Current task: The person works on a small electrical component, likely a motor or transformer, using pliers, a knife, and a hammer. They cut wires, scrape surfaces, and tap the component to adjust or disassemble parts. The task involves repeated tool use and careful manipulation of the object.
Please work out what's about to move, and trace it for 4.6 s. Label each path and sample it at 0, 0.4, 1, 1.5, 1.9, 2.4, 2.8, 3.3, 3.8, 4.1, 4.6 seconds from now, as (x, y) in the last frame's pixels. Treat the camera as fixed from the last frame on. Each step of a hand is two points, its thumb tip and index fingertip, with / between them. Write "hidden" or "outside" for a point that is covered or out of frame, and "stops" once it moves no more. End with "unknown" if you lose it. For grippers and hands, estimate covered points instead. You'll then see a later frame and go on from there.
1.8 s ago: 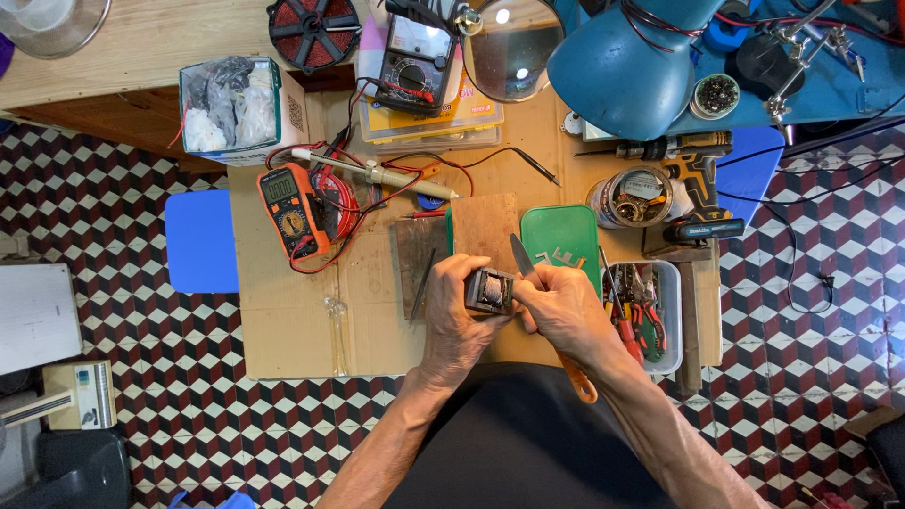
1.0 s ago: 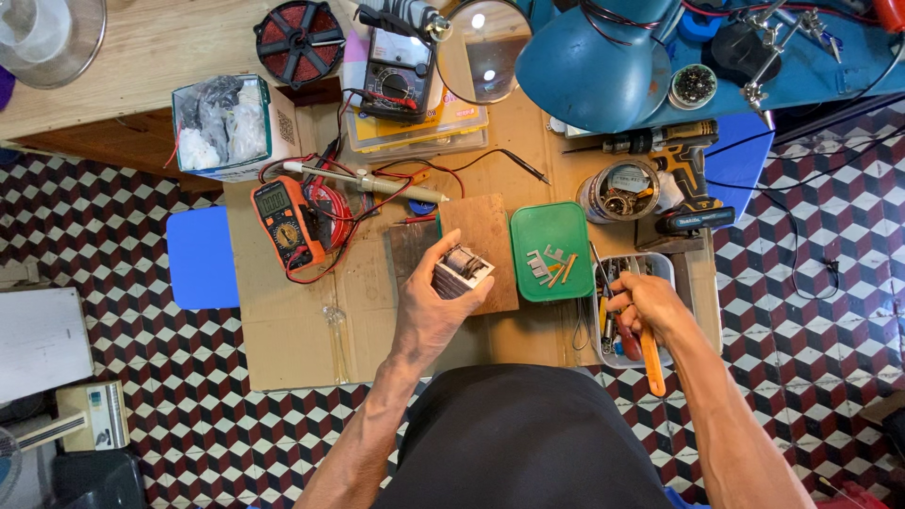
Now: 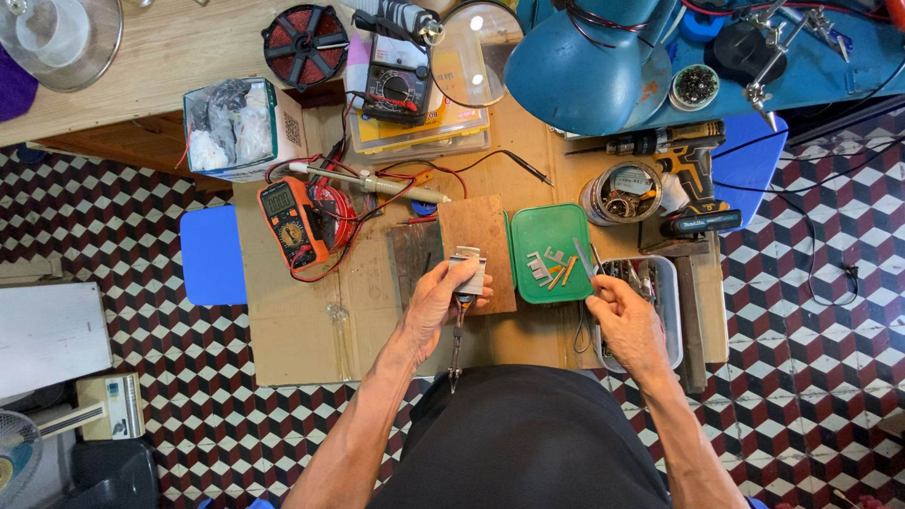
orange-handled knife: (597, 284) (626, 314) (672, 361) (546, 341) (479, 324) (449, 301) (463, 300) (456, 298) (480, 346) (485, 361) (466, 340)
wooden-handled hammer: (689, 301) (689, 301) (689, 301) (689, 301) (689, 301) (676, 305) (686, 308) (721, 323) (665, 312) (683, 303) (653, 318)
left hand: (468, 262)/(478, 267) (466, 262)/(471, 252) (487, 261)/(479, 238) (506, 313)/(506, 302) (472, 307)/(482, 293) (454, 303)/(453, 295) (465, 302)/(460, 287) (466, 298)/(455, 283) (474, 316)/(470, 300) (482, 329)/(474, 309) (459, 360)/(446, 347)
right hand: (593, 302)/(593, 286) (575, 306)/(564, 294) (669, 350)/(664, 336) (528, 340)/(542, 308) (610, 330)/(617, 309) (653, 310)/(682, 290) (674, 309)/(684, 300) (695, 327)/(704, 337) (646, 316)/(647, 329) (664, 311)/(668, 330) (638, 327)/(644, 339)

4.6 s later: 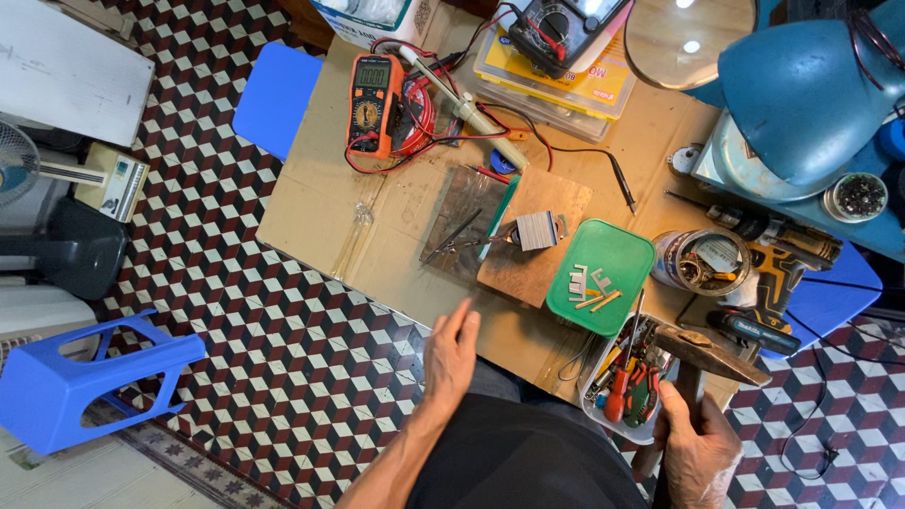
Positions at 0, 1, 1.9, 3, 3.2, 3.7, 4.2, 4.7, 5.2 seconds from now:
orange-handled knife: (514, 295) (504, 232) (504, 232) (504, 232) (504, 232) (504, 232) hidden hidden hidden
wooden-handled hammer: (690, 386) (673, 398) (670, 351) (674, 345) (673, 344) (675, 345) (683, 350) (676, 346) (672, 345)
thin flat metal chisel: (455, 233) hidden (486, 250) (504, 219) (499, 207) (519, 263) (531, 201) stops
left hand: (473, 315)/(466, 297) (419, 228)/(407, 225) (519, 248)/(522, 232) (478, 196)/(500, 189) (474, 194)/(488, 197) (525, 274)/(525, 261) (542, 218)/(541, 210) (538, 223)/(534, 214) (537, 222)/(534, 216)
right hand: (665, 386)/(662, 400) (647, 405)/(645, 424) (640, 362)/(637, 370) (642, 356)/(636, 366) (643, 355)/(637, 369) (643, 357)/(638, 366) (650, 360)/(643, 368) (646, 356)/(638, 372) (644, 355)/(637, 375)

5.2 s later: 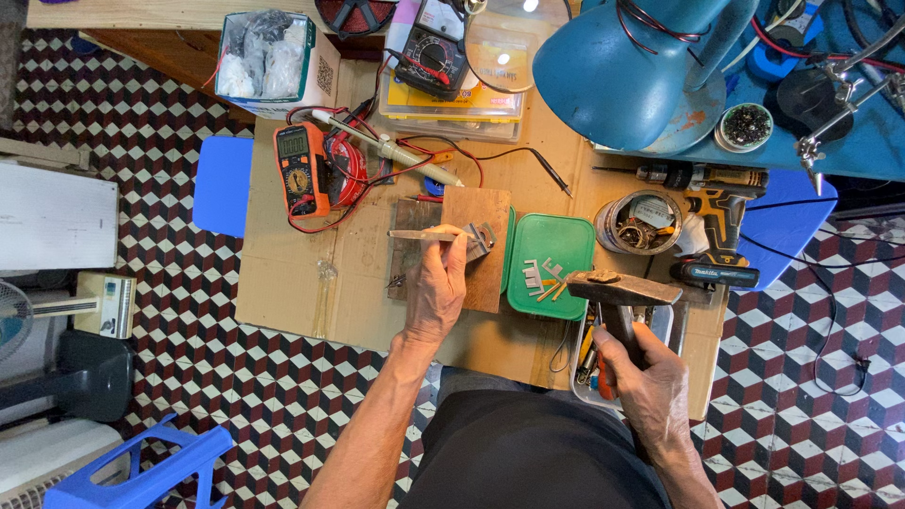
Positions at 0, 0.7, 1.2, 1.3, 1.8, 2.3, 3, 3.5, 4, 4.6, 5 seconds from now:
wooden-handled hammer: (617, 321) (610, 310) (496, 231) (495, 230) (485, 224) (513, 229) (505, 224) (505, 226) (509, 226) (512, 223) (512, 220)
thin flat metal chisel: (426, 235) (429, 229) (440, 226) (442, 225) (453, 222) (458, 223) (461, 219) (462, 221) (456, 222) (433, 215) (433, 213)
left hand: (461, 242)/(457, 237) (465, 240)/(460, 232) (472, 236)/(464, 223) (472, 234)/(462, 224) (472, 238)/(462, 207) (480, 236)/(470, 225) (479, 234)/(471, 221) (480, 234)/(471, 212) (475, 234)/(466, 220) (463, 228)/(461, 220) (463, 228)/(459, 220)
right hand: (603, 336)/(606, 356) (594, 330)/(597, 338) (494, 254)/(495, 209) (491, 252)/(495, 212) (480, 246)/(486, 209) (514, 254)/(518, 208) stops

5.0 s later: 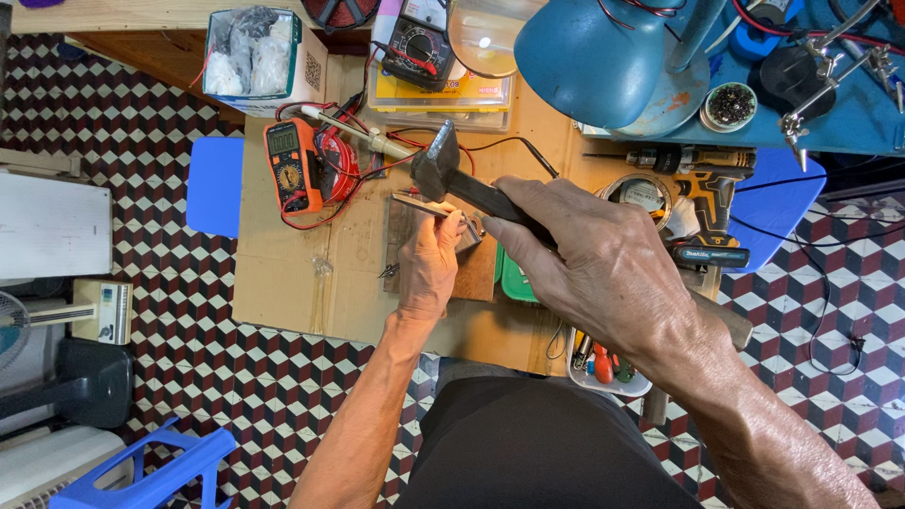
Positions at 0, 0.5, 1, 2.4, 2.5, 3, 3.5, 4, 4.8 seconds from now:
wooden-handled hammer: (498, 204) (498, 204) (488, 208) (501, 200) (500, 199) (531, 216) (549, 257) (556, 307) (541, 321)
thin flat metal chisel: (424, 205) (425, 204) (443, 210) (429, 209) (435, 209) (442, 191) (465, 193) (346, 190) (353, 222)
left hand: (455, 219)/(451, 212) (456, 218)/(451, 210) (464, 221)/(457, 212) (458, 220)/(453, 212) (462, 219)/(454, 210) (463, 212)/(452, 203) (471, 213)/(458, 206) (374, 216)/(362, 224) (370, 240)/(369, 242)
right hand: (499, 232)/(502, 192) (498, 230)/(502, 192) (486, 235)/(492, 189) (502, 225)/(507, 183) (501, 226)/(507, 185) (536, 246)/(544, 212) (549, 285)/(556, 256) (528, 322)/(546, 312) (520, 331)/(540, 320)

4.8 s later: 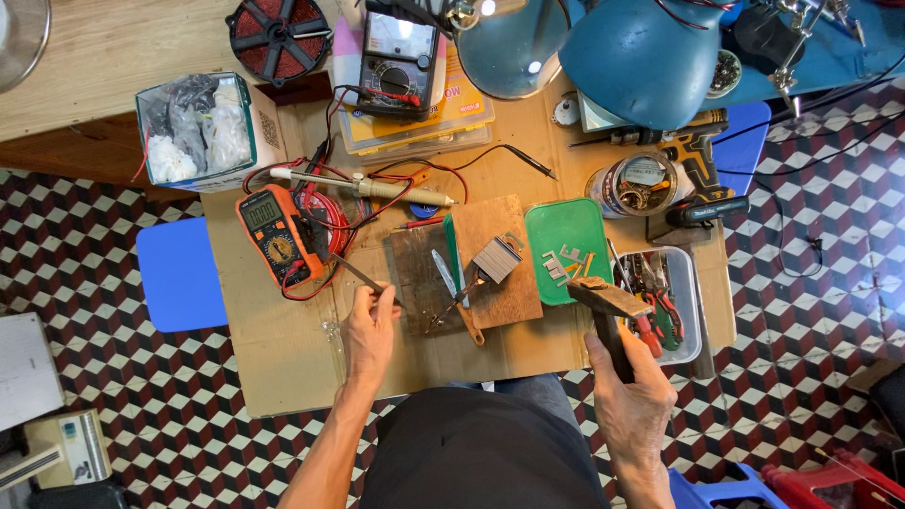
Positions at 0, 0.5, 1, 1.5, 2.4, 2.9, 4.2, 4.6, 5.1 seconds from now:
wooden-handled hammer: (608, 325) (592, 305) (591, 300) (589, 300) (556, 264) (559, 259) (658, 311) stops
thin flat metal chisel: (366, 279) (440, 249) (443, 245) (456, 248) hidden hidden (398, 293) (398, 299) (412, 279)
left hand: (391, 291)/(388, 293) (482, 251)/(481, 242) (486, 250)/(483, 242) (496, 252)/(489, 242) (477, 259)/(486, 243) (482, 253)/(486, 241) (406, 297)/(409, 297) (402, 302)/(404, 300) (510, 292)/(478, 242)
right hand: (593, 341)/(605, 324) (581, 318)/(592, 296) (583, 310)/(594, 289) (580, 307)/(593, 286) (578, 282)/(570, 234) (582, 279)/(567, 227) (652, 324)/(672, 314) (647, 323)/(669, 315) (531, 270)/(530, 260)

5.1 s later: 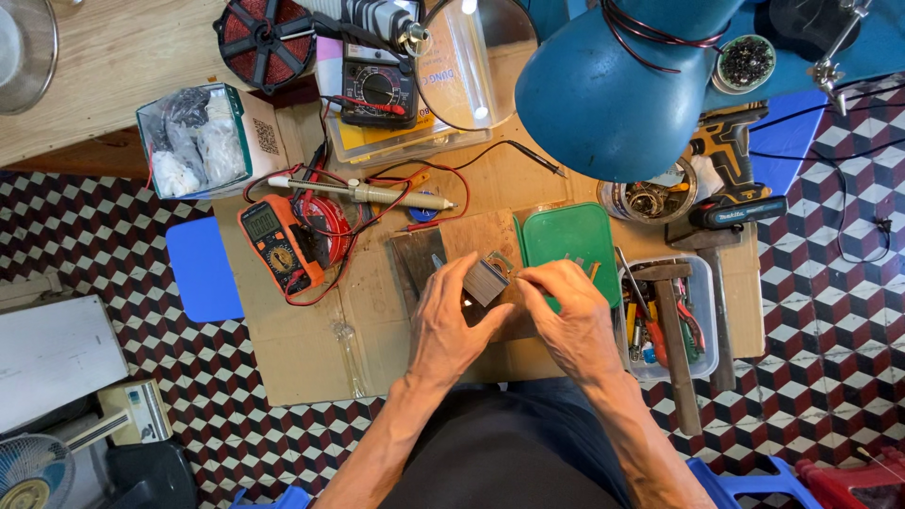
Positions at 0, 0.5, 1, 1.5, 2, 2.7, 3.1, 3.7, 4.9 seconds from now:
small transformer with wire leads: (486, 281) (488, 277) (494, 276) (501, 270) (501, 270) (501, 270) (501, 270) (501, 270) (524, 296)
red-handled needle-nose pliers: hidden hidden hidden hidden hidden hidden (745, 339) (686, 334) (581, 333)
left hand: (505, 308)/(471, 256) (500, 290)/(479, 249) (508, 287)/(483, 251) (358, 269)/(366, 272) (429, 291)/(415, 293) (409, 337)/(408, 330) (420, 352)/(433, 371) (675, 315)/(686, 310) (540, 309)/(515, 270)
right hand: (527, 287)/(527, 276) (505, 272)/(512, 267) (509, 265)/(521, 266) (625, 366)/(624, 367) (605, 429)/(614, 409) (694, 327)/(704, 319) (751, 367)/(756, 361) (690, 417)/(681, 400) (581, 349)/(571, 360)

